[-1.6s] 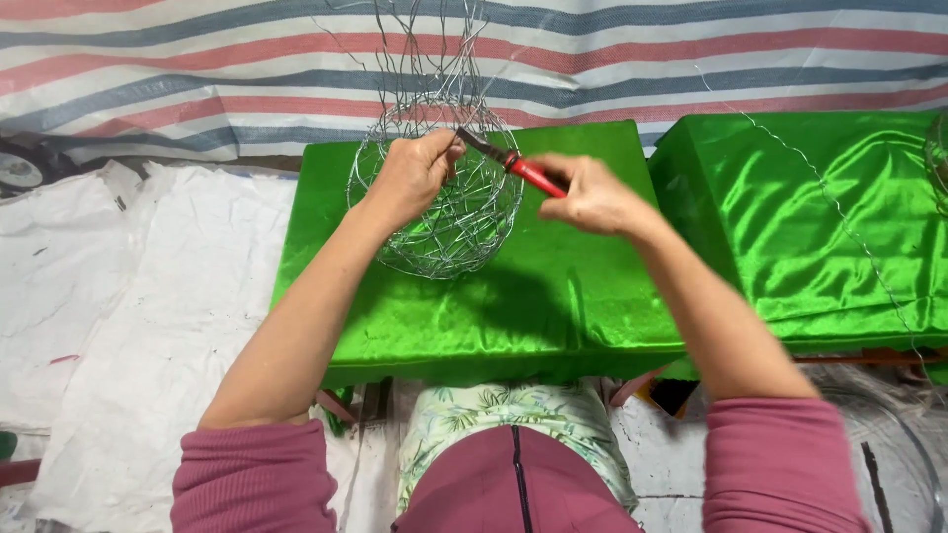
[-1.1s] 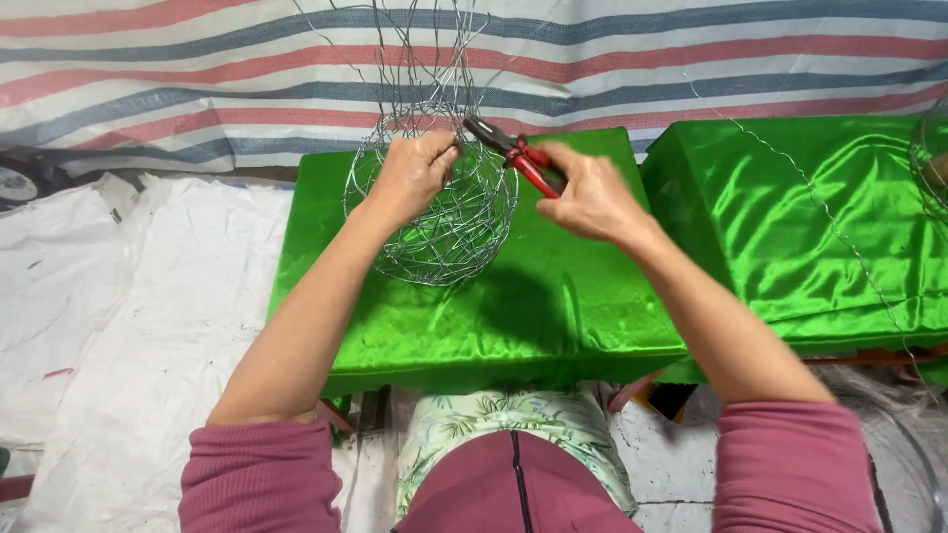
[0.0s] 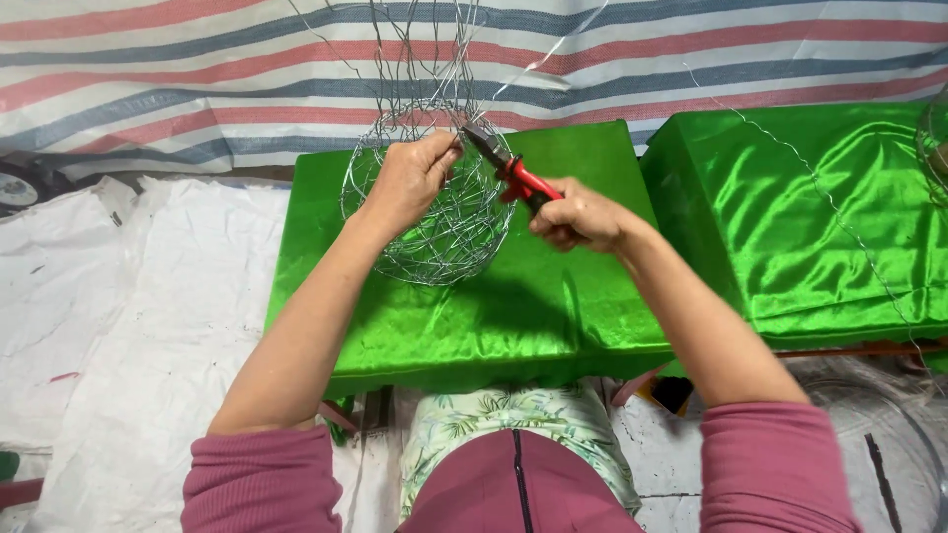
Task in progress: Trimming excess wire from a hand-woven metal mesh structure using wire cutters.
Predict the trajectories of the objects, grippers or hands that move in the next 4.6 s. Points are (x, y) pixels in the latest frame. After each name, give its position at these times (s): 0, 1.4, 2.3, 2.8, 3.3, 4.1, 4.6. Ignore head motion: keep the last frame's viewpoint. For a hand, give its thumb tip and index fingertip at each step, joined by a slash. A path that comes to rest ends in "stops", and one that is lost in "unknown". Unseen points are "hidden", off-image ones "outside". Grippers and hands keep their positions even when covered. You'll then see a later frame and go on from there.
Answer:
red-handled pliers: (511, 170) (510, 170) (486, 194) (515, 142) (486, 189) (483, 196) (524, 136)
short strand of silver wire: (536, 65) (513, 66) (465, 195) (436, 272) hidden hidden (449, 255)
right hand: (533, 228)/(520, 210) (548, 228)/(523, 177) (509, 249)/(462, 225) (584, 118)/(529, 82) (504, 246)/(481, 232) (507, 249)/(453, 224) (548, 127)/(553, 85)

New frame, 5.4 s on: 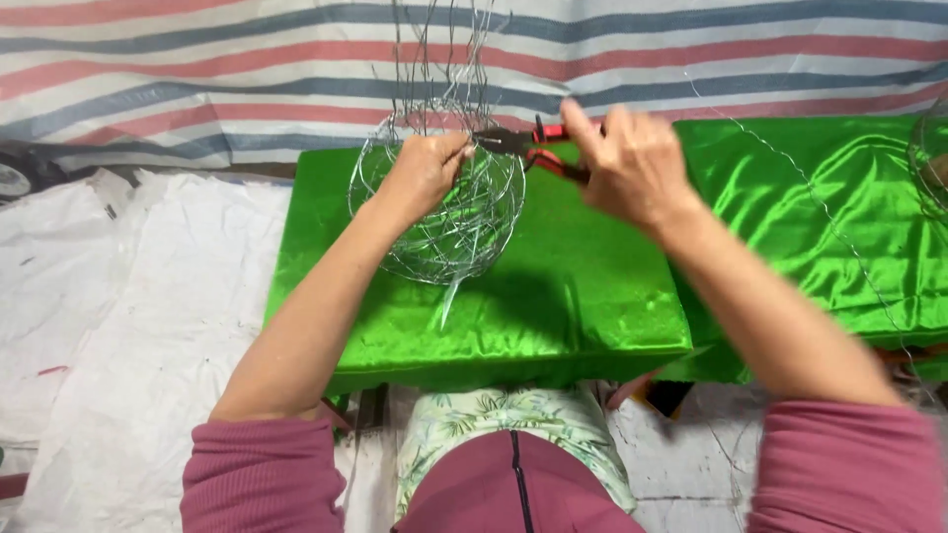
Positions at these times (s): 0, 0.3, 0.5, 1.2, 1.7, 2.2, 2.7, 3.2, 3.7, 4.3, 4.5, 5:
woven wire mesh basket: (438, 194) (438, 188) (440, 188) (424, 197) (421, 195) (423, 192) (423, 192) (423, 192) (421, 183) (395, 159) (390, 133) (473, 139)
red-handled pliers: (533, 147) (538, 138) (504, 194) (565, 224) (555, 234) (560, 261) (606, 286) (620, 262) (600, 248) (572, 225) (582, 194) (623, 212)
short strand of silver wire: (465, 249) (483, 136) (498, 47) (574, 150) (593, 135) (584, 177) (627, 198) (665, 217) (661, 187) (629, 160) (649, 118) (706, 143)
left hand: (468, 151)/(469, 172) (472, 147)/(467, 166) (478, 147)/(474, 165) (415, 147)/(425, 142) (411, 169)/(393, 141) (520, 255)/(515, 223) (561, 254)/(555, 213) (454, 281)/(414, 270) (442, 260)/(376, 234) (387, 184)/(361, 157) (375, 141)/(355, 108) (456, 162)/(443, 135)
right hand: (555, 162)/(563, 103) (561, 185)/(561, 136) (529, 254)/(477, 222) (568, 267)/(576, 230) (563, 280)/(569, 243) (578, 309)/(574, 270) (626, 329)/(619, 288) (634, 300)/(630, 266) (607, 286)/(609, 251) (569, 268)/(579, 232) (572, 238)/(585, 201) (607, 257)/(623, 219)

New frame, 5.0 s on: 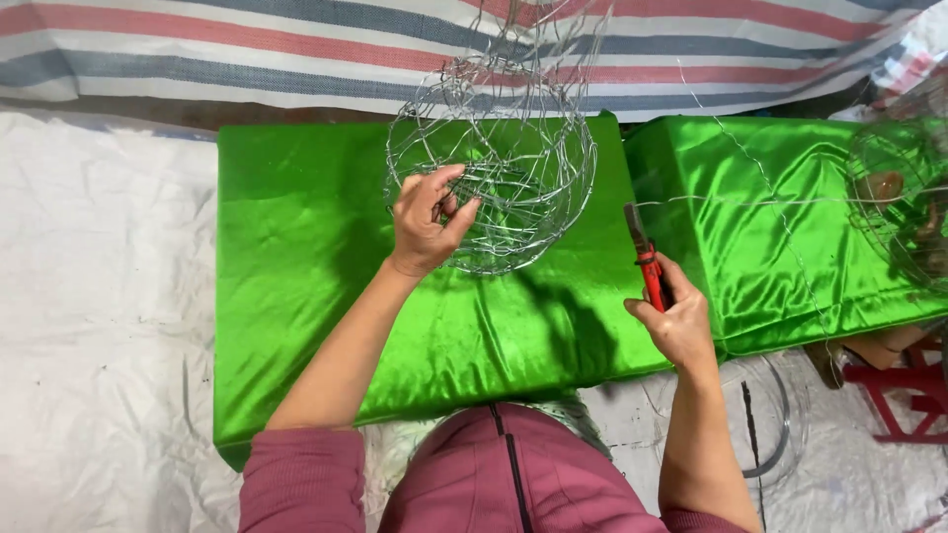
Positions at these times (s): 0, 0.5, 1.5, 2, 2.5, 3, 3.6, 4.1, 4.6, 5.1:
woven wire mesh basket: (492, 169) (484, 203) (490, 222) (490, 222) (490, 222) (490, 222) (490, 222) (495, 213) (522, 198) (524, 231)
red-handled pliers: (647, 258) (581, 327) (498, 399) (523, 385) (519, 383) (508, 376) (547, 345) (588, 234) (655, 174) (651, 193)
short strand of silver wire: (748, 203) (647, 268) (414, 305) (392, 290) (389, 300) (384, 332) (341, 296) (365, 221) (384, 179) (390, 202)
left hand: (474, 200)/(462, 170) (451, 249)/(436, 220) (457, 373)/(468, 364) (478, 322)/(475, 308) (472, 322)/(467, 311) (465, 332)/(461, 324) (405, 311)/(412, 297) (414, 254)/(427, 243) (443, 202)/(463, 201) (445, 224)/(463, 221)
right hand: (630, 307)/(645, 264) (584, 377)/(587, 328) (521, 446)/(495, 397) (536, 435)/(509, 389) (533, 432)/(504, 393) (520, 427)/(490, 385) (538, 385)/(527, 354) (562, 256)/(566, 232) (622, 199)/(621, 176) (624, 228)/(618, 204)

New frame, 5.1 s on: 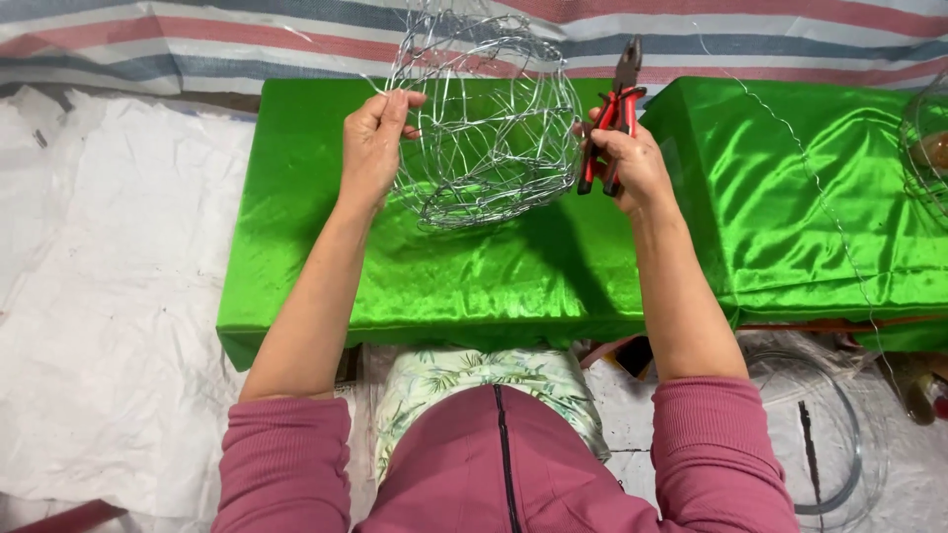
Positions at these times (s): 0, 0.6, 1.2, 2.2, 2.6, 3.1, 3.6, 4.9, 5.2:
woven wire mesh basket: (486, 121) (481, 119) (483, 149) (520, 77) (487, 98) (448, 81) (469, 132) (459, 156) (459, 156)
red-handled pliers: (622, 98) (597, 132) (608, 149) (614, 154) (603, 164) (572, 129) (571, 182) (471, 323) (469, 323)
short strand of silver wire: (353, 68) (330, 122) (318, 145) outside (361, 59) (355, 143) hidden (348, 278) (358, 293)
left hand: (403, 96)/(425, 102) (376, 126)/(400, 130) (403, 159)/(422, 167) (516, 63)/(520, 94) (479, 128)/(489, 157) (445, 197)/(445, 208) (461, 239)/(456, 248) (422, 275)/(431, 283) (429, 282)/(437, 282)
right hand: (596, 136)/(592, 114) (567, 175)/(571, 145) (587, 193)/(586, 165) (597, 185)/(595, 171) (576, 191)/(577, 172) (535, 154)/(551, 130) (541, 215)/(552, 184) (474, 372)/(454, 338) (467, 370)/(452, 339)

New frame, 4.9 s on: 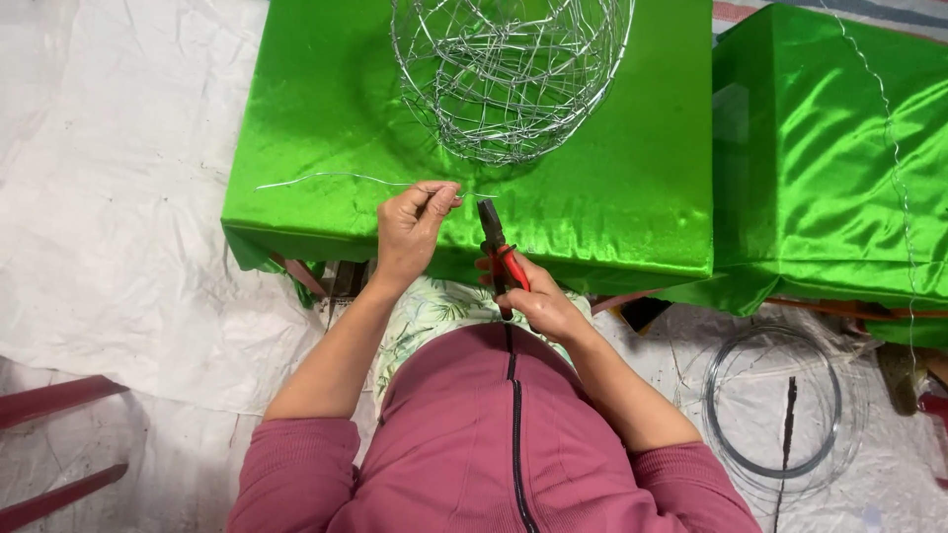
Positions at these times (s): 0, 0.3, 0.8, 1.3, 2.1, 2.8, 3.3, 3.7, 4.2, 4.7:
red-handled pliers: (498, 249) (496, 249) (493, 248) (509, 248) (581, 203) (597, 186) stops
short strand of silver wire: (370, 179) (379, 199) (382, 210) (362, 157) (424, 170) (471, 179) (468, 180) (477, 169) (479, 148) (477, 133)
left hand: (453, 188)/(461, 199) (458, 197)/(466, 200) (460, 201)/(466, 202) (452, 153)/(459, 160) (494, 158)/(503, 148) (457, 230)/(467, 221) (450, 240)/(457, 227) (461, 207)/(464, 198) (464, 184)/(469, 176) (468, 170)/(473, 160)
right hand: (495, 301)/(477, 262) (488, 298)/(476, 263) (488, 289)/(479, 261) (502, 293)/(493, 254) (572, 247)/(576, 213) (608, 225)/(620, 174) (602, 219)/(611, 169) (589, 170)/(604, 138) (521, 49)/(527, 35) (522, 24)/(520, 22)

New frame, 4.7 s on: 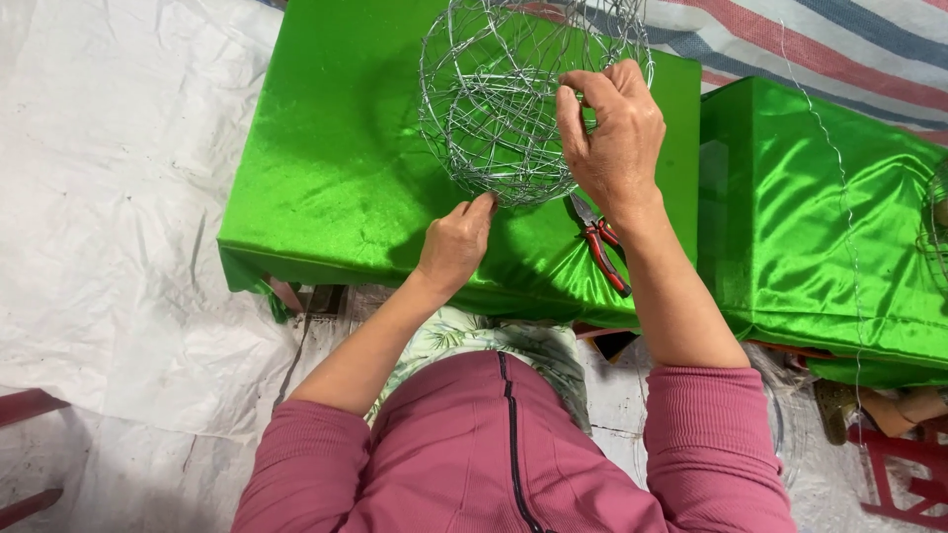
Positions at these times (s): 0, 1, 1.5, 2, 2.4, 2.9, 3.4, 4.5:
woven wire mesh basket: (533, 95) (535, 95) (538, 91) (542, 60) (568, 47) (574, 65) (572, 72) (581, 72)
short strand of silver wire: (499, 175) hidden hidden hidden (629, 54) (618, 76) (618, 74) (621, 112)
left hand: (486, 209)/(493, 200) (511, 204)/(500, 199) (521, 190)/(519, 167) (548, 106)/(536, 108) (624, 1)/(595, 19) outside/(600, 28) outside/(588, 30) (631, 4)/(605, 27)
right hand: (568, 88)/(566, 85) (556, 80)/(569, 87) (561, 77)/(574, 83) (633, 75)/(645, 45) (639, 83)/(634, 79) (620, 94)/(629, 124) (632, 111)/(640, 136) (620, 165)/(628, 183)

